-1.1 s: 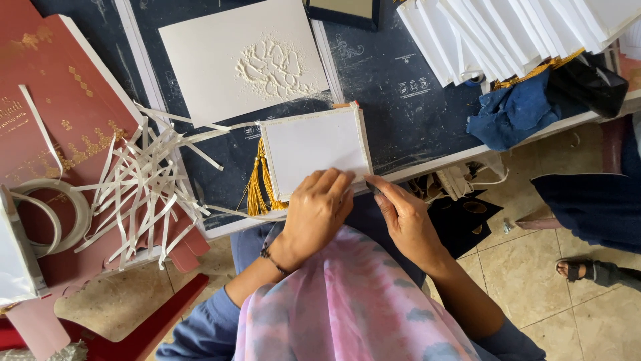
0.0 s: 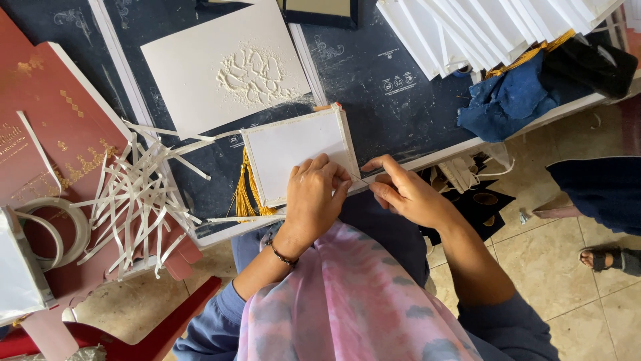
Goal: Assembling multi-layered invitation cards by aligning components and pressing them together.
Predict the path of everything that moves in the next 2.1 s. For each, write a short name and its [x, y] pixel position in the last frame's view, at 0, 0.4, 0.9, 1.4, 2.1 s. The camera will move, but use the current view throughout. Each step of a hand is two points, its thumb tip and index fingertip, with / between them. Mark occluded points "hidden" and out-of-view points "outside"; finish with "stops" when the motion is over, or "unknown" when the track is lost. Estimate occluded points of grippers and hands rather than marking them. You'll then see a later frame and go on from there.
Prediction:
white tape backing strip: hidden hidden hidden [339, 178] [304, 194]
left hand: [349, 184]/[342, 184] [348, 186]/[342, 187] [350, 185]/[344, 188] [341, 180]/[336, 181] [294, 187]/[294, 184]
right hand: [374, 184]/[363, 171] [370, 181]/[370, 183] [373, 181]/[355, 164] [373, 179]/[353, 165] [373, 184]/[373, 186]

